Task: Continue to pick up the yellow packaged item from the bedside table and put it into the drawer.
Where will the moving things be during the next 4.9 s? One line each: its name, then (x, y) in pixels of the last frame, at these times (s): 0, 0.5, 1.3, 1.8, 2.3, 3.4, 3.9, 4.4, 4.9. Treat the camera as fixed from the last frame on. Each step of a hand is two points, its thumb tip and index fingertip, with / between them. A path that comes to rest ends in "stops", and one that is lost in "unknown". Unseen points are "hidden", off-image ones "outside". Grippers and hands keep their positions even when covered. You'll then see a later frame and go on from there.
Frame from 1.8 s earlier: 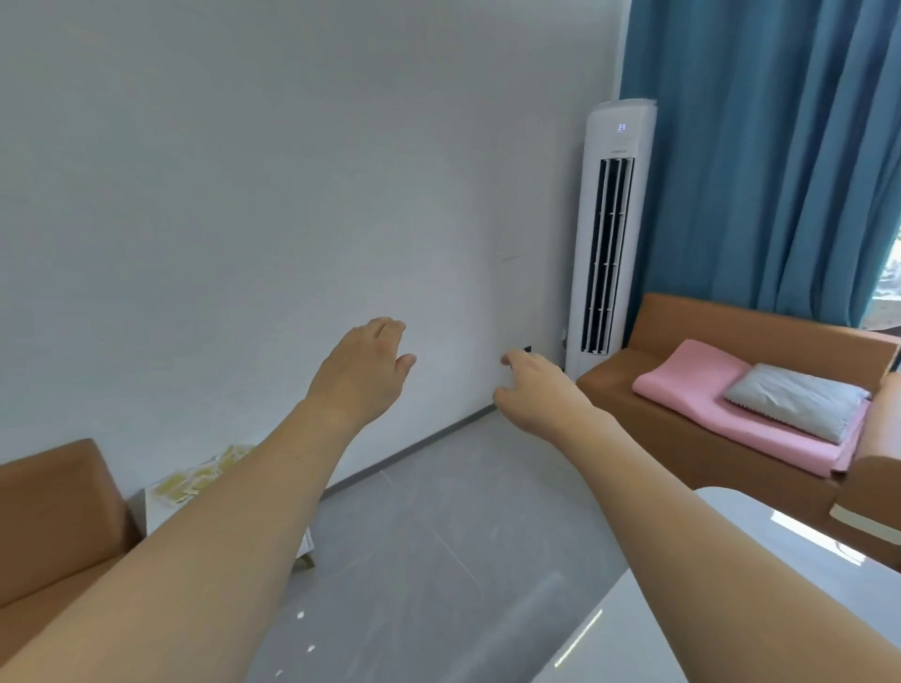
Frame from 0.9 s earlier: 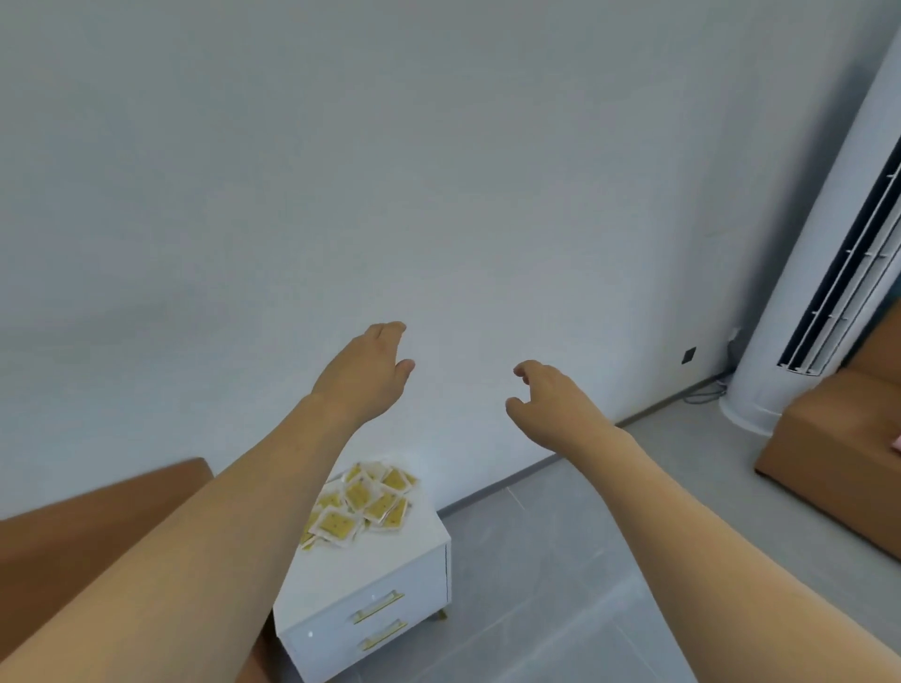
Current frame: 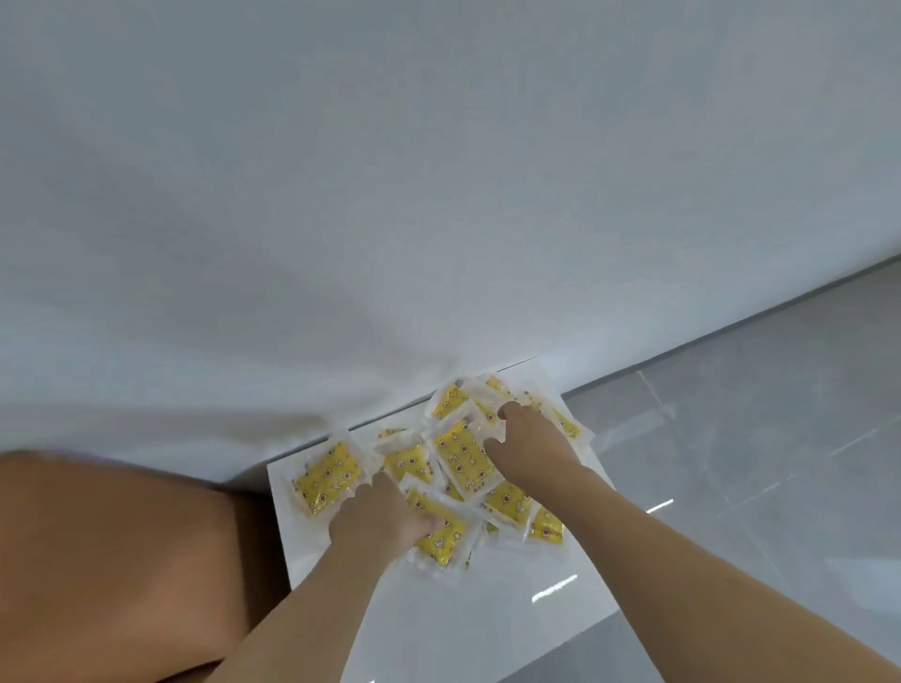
bunch of yellow packets: (436, 528) (419, 517) (345, 472) (338, 464) (333, 470) (333, 458) (584, 282) hidden hidden
bunch of yellow packets: (463, 455) (446, 461) (428, 513) (377, 551) (385, 561) (408, 514) outside hidden hidden
left hand: (445, 513)/(385, 480) (432, 506)/(410, 487) (354, 495)/(316, 451) (348, 489)/(305, 450) (350, 496)/(293, 462) (329, 464)/(321, 453) (562, 278)/(479, 239) unknown
right hand: (491, 435)/(501, 416) (472, 441)/(469, 447) (448, 491)/(435, 501) (383, 515)/(382, 506) (388, 529)/(383, 508) (434, 488)/(427, 498) outside unknown

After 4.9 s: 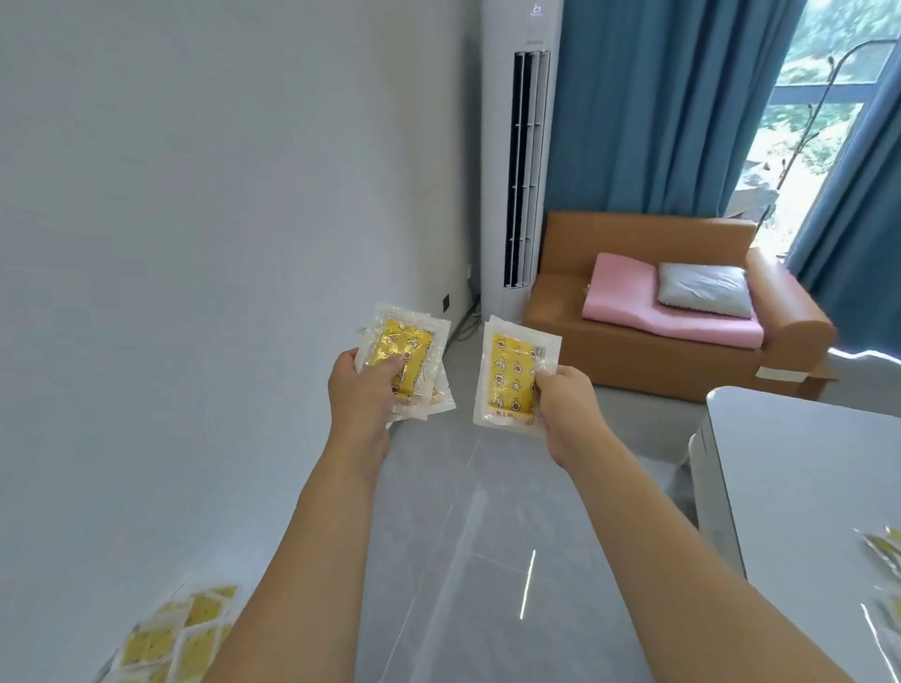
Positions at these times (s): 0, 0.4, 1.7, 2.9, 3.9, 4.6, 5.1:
bunch of yellow packets: (401, 358) (645, 372) outside outside outside outside outside
bunch of yellow packets: (514, 376) (766, 394) outside outside outside outside outside
left hand: (400, 356)/(384, 345) (642, 370)/(621, 357) outside outside outside outside outside
right hand: (542, 380)/(528, 369) (815, 394)/(793, 384) outside outside outside outside outside

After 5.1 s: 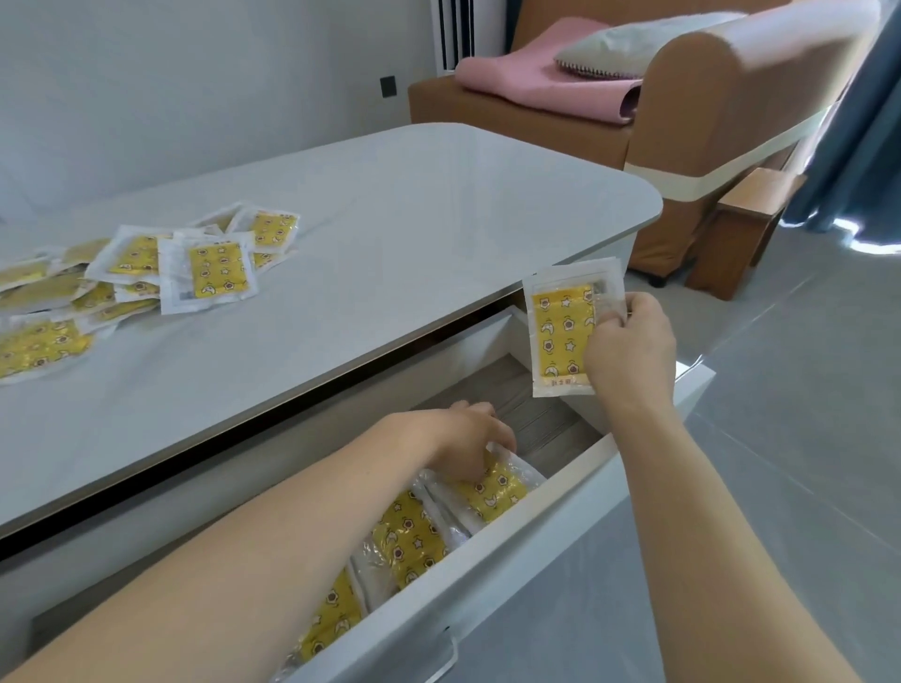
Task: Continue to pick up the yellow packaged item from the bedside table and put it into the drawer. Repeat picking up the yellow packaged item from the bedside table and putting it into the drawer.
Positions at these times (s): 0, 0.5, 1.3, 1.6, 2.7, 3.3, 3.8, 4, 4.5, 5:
bunch of yellow packets: (569, 330) (542, 361) (525, 421) (538, 438) (535, 436) (535, 436) (535, 436) (535, 436) (535, 436) hidden
left hand: (475, 468)/(518, 453) (463, 395)/(478, 370) (492, 401)/(493, 390) (507, 414)/(505, 400) (484, 365)/(481, 341) unknown
right hand: (615, 303)/(604, 300) (578, 327)/(568, 312) (574, 364)/(560, 346) (577, 360)/(565, 337) (561, 336)/(559, 316) unknown

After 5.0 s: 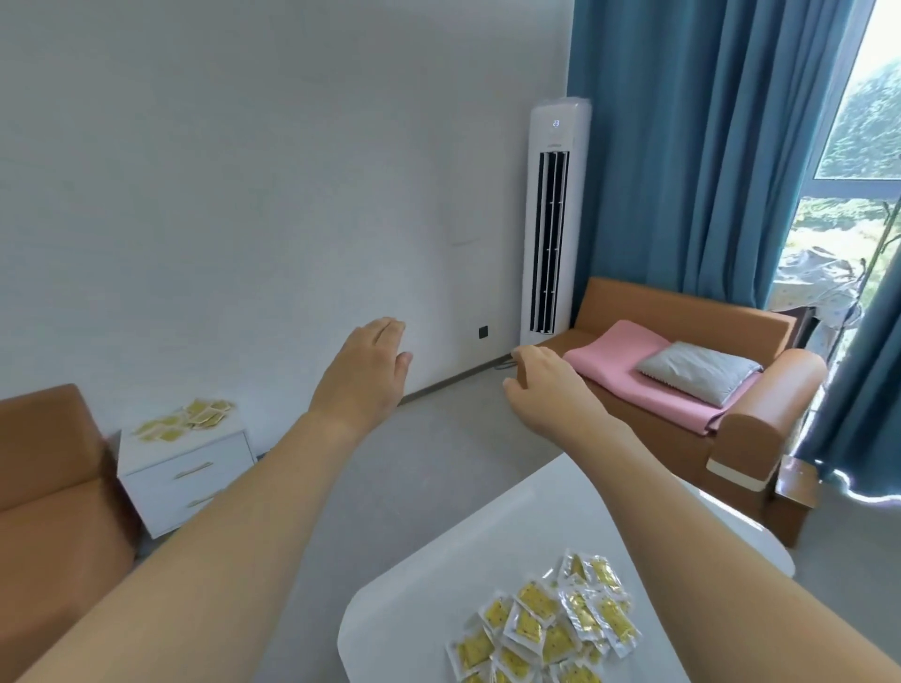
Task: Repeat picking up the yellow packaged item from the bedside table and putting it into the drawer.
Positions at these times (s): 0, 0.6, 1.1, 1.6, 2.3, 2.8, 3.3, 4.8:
left hand: (402, 353)/(395, 324) (162, 317)/(164, 298) (134, 282)/(136, 269) (101, 271)/(103, 265) (151, 339)/(156, 338) (195, 408)/(208, 399) (193, 397)/(191, 396) (201, 405)/(200, 407)
right hand: (512, 375)/(514, 348) (257, 334)/(271, 313) (211, 297)/(222, 285) (160, 285)/(172, 278) (190, 346)/(190, 342) (198, 411)/(217, 414) (206, 414)/(209, 411) (212, 411)/(211, 411)

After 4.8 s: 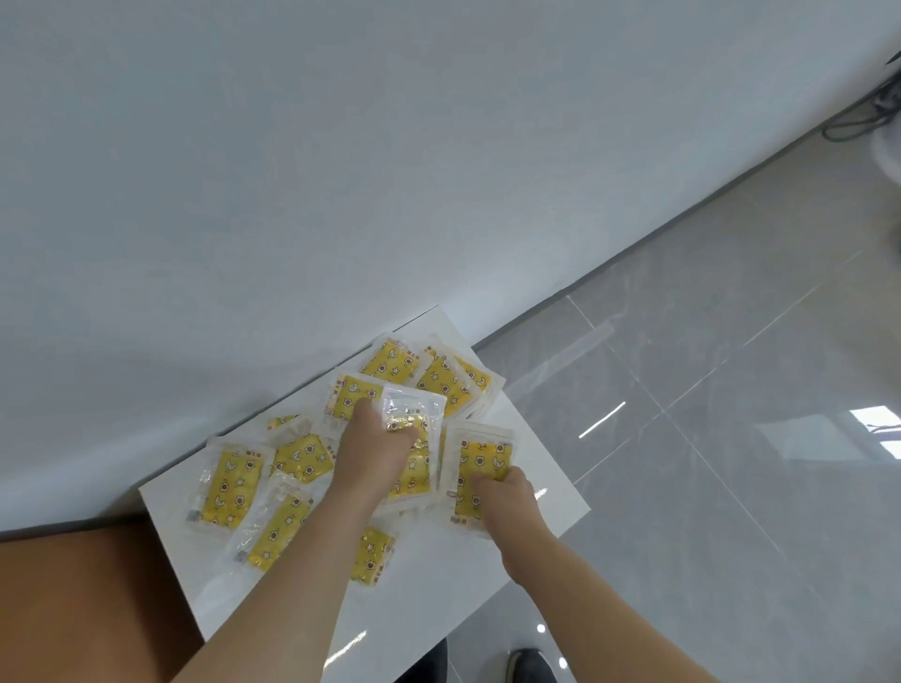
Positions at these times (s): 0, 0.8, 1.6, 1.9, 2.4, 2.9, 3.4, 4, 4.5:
bunch of yellow packets: (407, 449) (350, 462) hidden hidden hidden hidden hidden hidden hidden
bunch of yellow packets: (480, 476) (453, 449) hidden hidden hidden hidden hidden hidden hidden
left hand: (412, 426)/(391, 409) (355, 434)/(343, 422) unknown
right hand: (484, 479)/(478, 478) (447, 462)/(467, 450) unknown

